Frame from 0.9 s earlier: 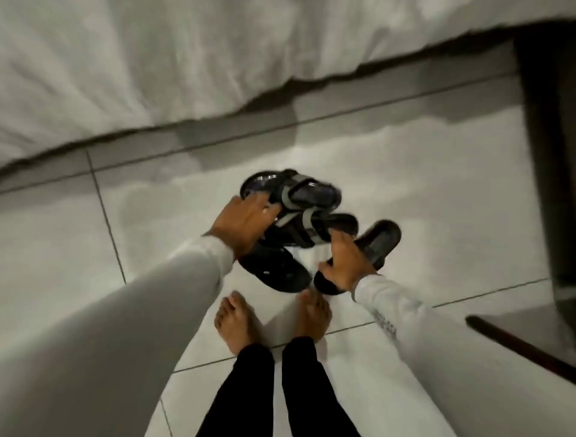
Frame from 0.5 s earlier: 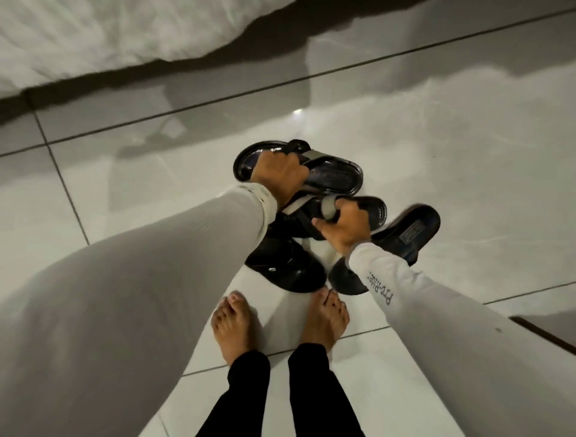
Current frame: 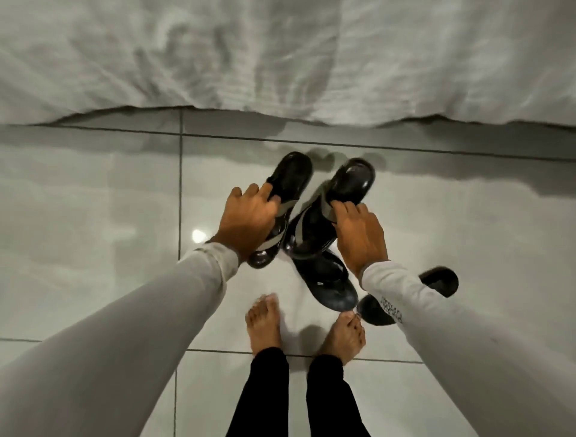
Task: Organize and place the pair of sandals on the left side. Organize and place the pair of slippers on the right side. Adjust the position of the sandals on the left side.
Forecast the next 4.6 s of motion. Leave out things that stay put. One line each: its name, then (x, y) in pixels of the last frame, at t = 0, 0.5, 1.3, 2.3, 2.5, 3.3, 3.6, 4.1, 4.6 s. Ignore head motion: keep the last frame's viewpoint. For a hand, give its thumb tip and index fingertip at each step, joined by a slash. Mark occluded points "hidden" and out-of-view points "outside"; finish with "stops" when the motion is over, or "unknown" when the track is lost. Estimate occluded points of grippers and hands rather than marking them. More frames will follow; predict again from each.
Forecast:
black sandal with grey straps: (280, 209) (210, 201) (212, 194) stops
black sandal with grey straps: (328, 208) (253, 202) (255, 200) stops
black flip-flop slipper: (322, 275) (322, 275) (318, 266) (363, 221) (371, 208) (380, 197) stops
black flip-flop slipper: (410, 294) (410, 295) (409, 296) (415, 222) (415, 207) (423, 199) stops
left hand: (269, 219)/(267, 204) (204, 195)/(200, 187) (333, 292)/(329, 273) (394, 245)/(391, 229) (400, 234)/(399, 217) (403, 240)/(400, 211) (352, 263)/(339, 225) (214, 222)/(207, 199) (227, 208)/(223, 202)
right hand: (347, 229)/(337, 204) (260, 202)/(250, 185) (406, 317)/(435, 314) (422, 252)/(418, 239) (421, 232)/(418, 222) (426, 242)/(434, 212) (393, 256)/(404, 218) (282, 230)/(280, 198) (267, 205)/(272, 195)

